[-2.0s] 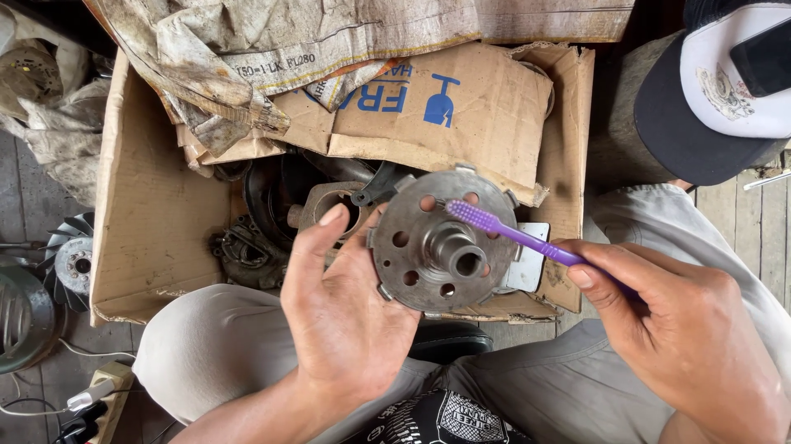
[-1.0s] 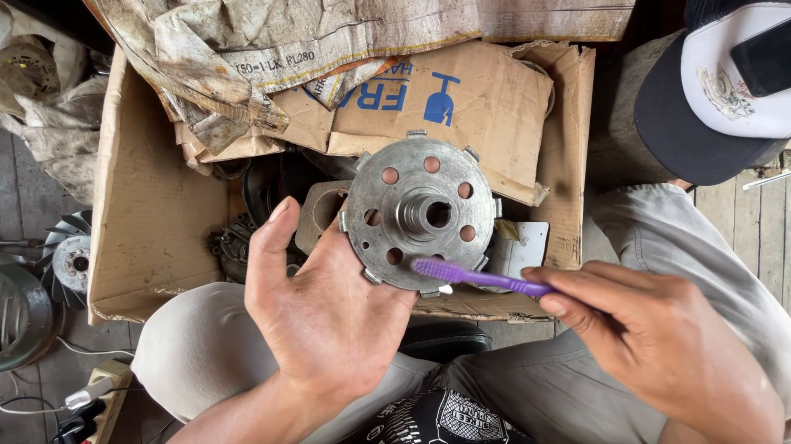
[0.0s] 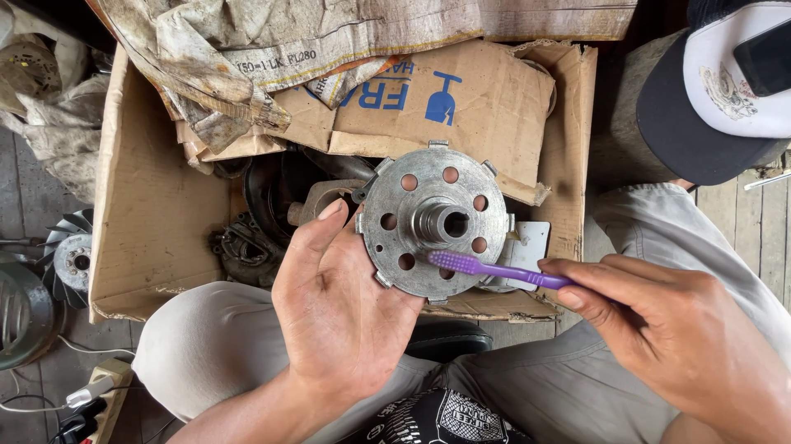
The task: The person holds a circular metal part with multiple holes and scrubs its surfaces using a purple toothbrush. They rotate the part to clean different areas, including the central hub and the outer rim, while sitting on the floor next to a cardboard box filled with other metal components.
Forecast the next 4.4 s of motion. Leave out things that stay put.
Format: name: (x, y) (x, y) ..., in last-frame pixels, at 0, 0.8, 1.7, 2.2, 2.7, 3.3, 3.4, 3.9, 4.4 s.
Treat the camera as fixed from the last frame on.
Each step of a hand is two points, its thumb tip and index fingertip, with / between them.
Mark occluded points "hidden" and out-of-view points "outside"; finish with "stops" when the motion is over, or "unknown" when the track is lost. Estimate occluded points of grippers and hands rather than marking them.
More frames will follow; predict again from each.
purple toothbrush: (529, 276) (527, 281) (525, 290) (512, 288) (503, 285) (508, 290) (506, 290) (536, 293) (517, 281)
left hand: (338, 211)/(413, 179) (338, 209)/(413, 175) (334, 211)/(412, 170) (338, 215)/(418, 176) (338, 217)/(415, 177) (337, 215)/(415, 173) (335, 215)/(417, 173) (329, 212)/(410, 175) (322, 211)/(407, 173)
right hand: (570, 302)/(555, 272) (565, 304)/(549, 275) (564, 313)/(555, 292) (550, 310)/(541, 283) (541, 307)/(529, 277) (544, 313)/(531, 284) (542, 310)/(530, 284) (566, 316)/(555, 280) (560, 304)/(546, 277)

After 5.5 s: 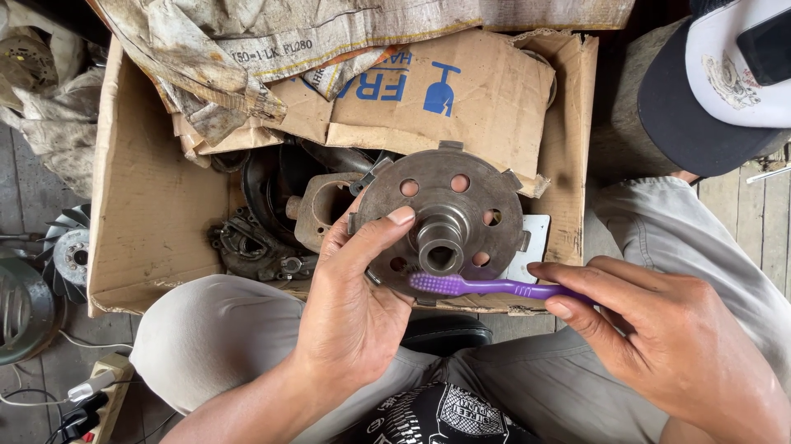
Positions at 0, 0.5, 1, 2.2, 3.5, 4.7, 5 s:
purple toothbrush: (517, 289) (518, 283) (517, 284) (524, 287) (522, 283) (502, 297) (503, 297)
left hand: (399, 219)/(411, 182) (370, 214)/(415, 173) (364, 208)/(422, 175) (364, 203)/(404, 188) (349, 194)/(375, 182) (350, 194)/(399, 178) (351, 196)/(397, 177)
right hand: (558, 306)/(545, 275) (558, 303)/(549, 272) (558, 304)/(548, 271) (566, 307)/(553, 277) (564, 304)/(554, 275) (544, 316)/(531, 279) (544, 318)/(530, 279)

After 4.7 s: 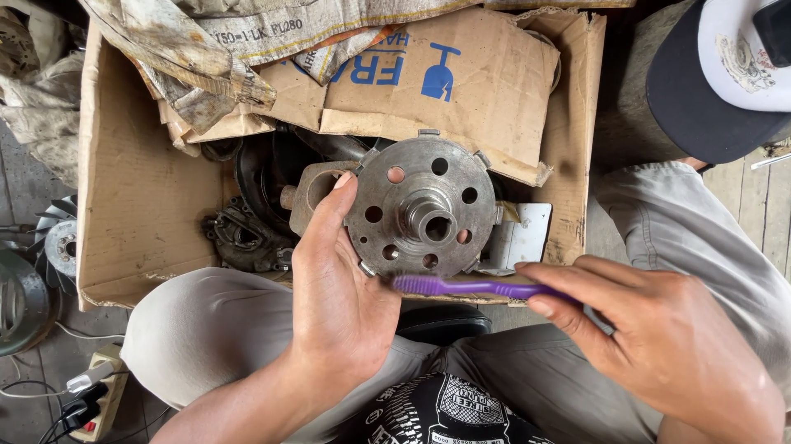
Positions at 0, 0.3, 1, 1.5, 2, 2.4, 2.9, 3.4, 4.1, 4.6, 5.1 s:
round metal plate with holes: (420, 210) (421, 208) (420, 209) (420, 205) (416, 204) (411, 205) (418, 203) (419, 202) (408, 205) (400, 204) (392, 195)
purple toothbrush: (501, 290) (501, 289) (499, 288) (500, 291) (512, 270) (511, 270) (514, 272) (518, 263) (487, 266) (486, 262) (491, 243)
left hand: (341, 185)/(392, 167) (342, 186)/(390, 166) (343, 182)/(382, 165) (344, 179)/(389, 168) (344, 178)/(382, 164) (339, 181)/(375, 164) (345, 179)/(379, 164) (347, 178)/(381, 161) (343, 178)/(384, 155) (319, 183)/(373, 162) (302, 176)/(352, 138)
right hand: (543, 308)/(530, 271) (544, 310)/(529, 270) (539, 305)/(528, 272) (539, 306)/(529, 275) (551, 288)/(543, 256) (550, 287)/(544, 256) (556, 290)/(547, 256) (560, 280)/(552, 247) (534, 276)/(531, 241) (532, 269)/(519, 238) (531, 256)/(527, 228)

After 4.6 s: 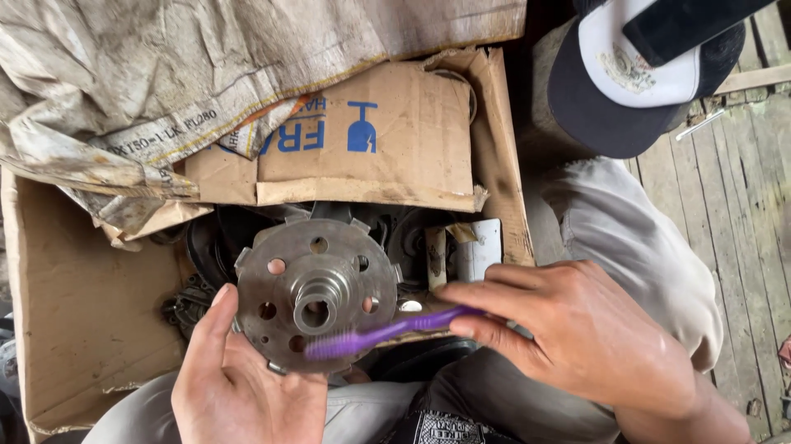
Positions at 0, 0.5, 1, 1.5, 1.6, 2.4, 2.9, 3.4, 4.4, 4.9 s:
round metal plate with holes: (316, 294) (305, 288) (306, 299) (335, 283) (340, 283) (415, 229) (430, 207) (442, 187) (399, 232) (423, 250)
purple toothbrush: (418, 323) (420, 303) (426, 334) (457, 299) (443, 319) (567, 386) outside outside (468, 278) (450, 303)
left hand: (228, 295)/(281, 260) (209, 293)/(255, 242) (217, 253)/(268, 210) (249, 281)/(296, 249) (254, 280)/(300, 246) (333, 231)/(365, 194) (358, 205)/(380, 183) (367, 162)/(397, 157) (353, 175)/(424, 189) (380, 196)/(456, 186)
right hand: (461, 322)/(445, 292) (458, 309)/(451, 281) (480, 305)/(466, 275) (493, 313)/(478, 281) (479, 334)/(469, 309) (586, 426)/(573, 410) outside outside (490, 292)/(502, 303) (483, 305)/(496, 300)

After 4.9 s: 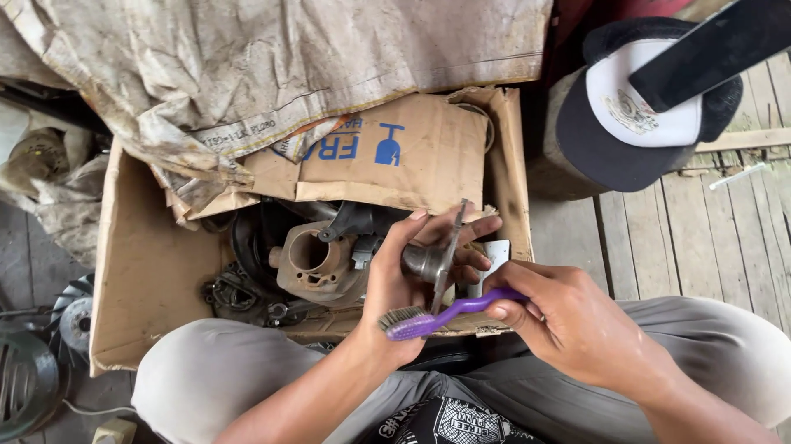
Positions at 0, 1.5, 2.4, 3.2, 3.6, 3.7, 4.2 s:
round metal plate with holes: (445, 259) (366, 252) (364, 246) (372, 244) stops
purple toothbrush: (463, 306) (483, 268) (463, 313) (494, 295) (494, 296) (502, 284) (497, 284)
left hand: (416, 214)/(475, 212) (330, 231)/(386, 166) (309, 245)/(386, 162) stops
right hand: (489, 309)/(501, 308) (516, 292)/(513, 307) (492, 313)/(497, 332) (535, 311)/(535, 316) (532, 313)/(531, 315) (536, 304)/(536, 303) (535, 306)/(536, 308)

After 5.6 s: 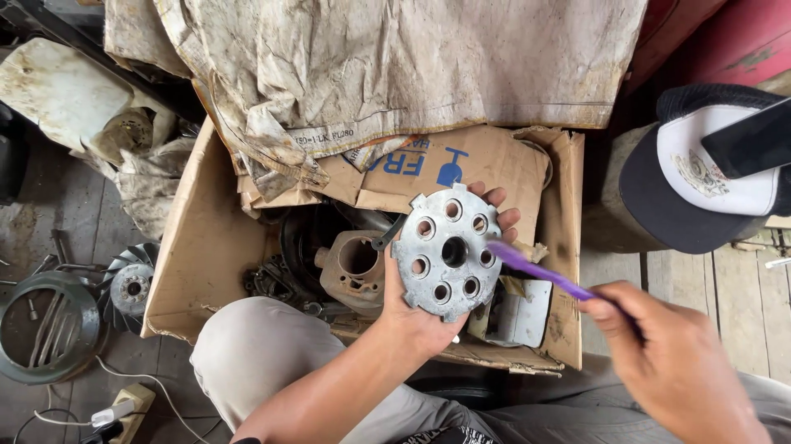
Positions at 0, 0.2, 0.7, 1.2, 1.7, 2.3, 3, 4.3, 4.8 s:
purple toothbrush: (562, 284) (542, 326) (525, 313) (549, 280) (549, 287) (520, 339) (531, 312) (517, 319) (495, 343)
left hand: (401, 234)/(472, 187) (402, 230)/(471, 187) (421, 231)/(489, 196) (430, 228)/(499, 198) (424, 229)/(493, 196) (424, 233)/(494, 198) (417, 235)/(484, 190) (399, 219)/(466, 182) (405, 221)/(469, 184)
right hand: (593, 317)/(589, 316) (567, 342)/(570, 351) (555, 331)/(566, 340) (575, 302)/(590, 331) (577, 306)/(594, 339) (556, 341)/(568, 358) (560, 330)/(575, 357) (535, 332)/(552, 369) (531, 351)/(550, 385)

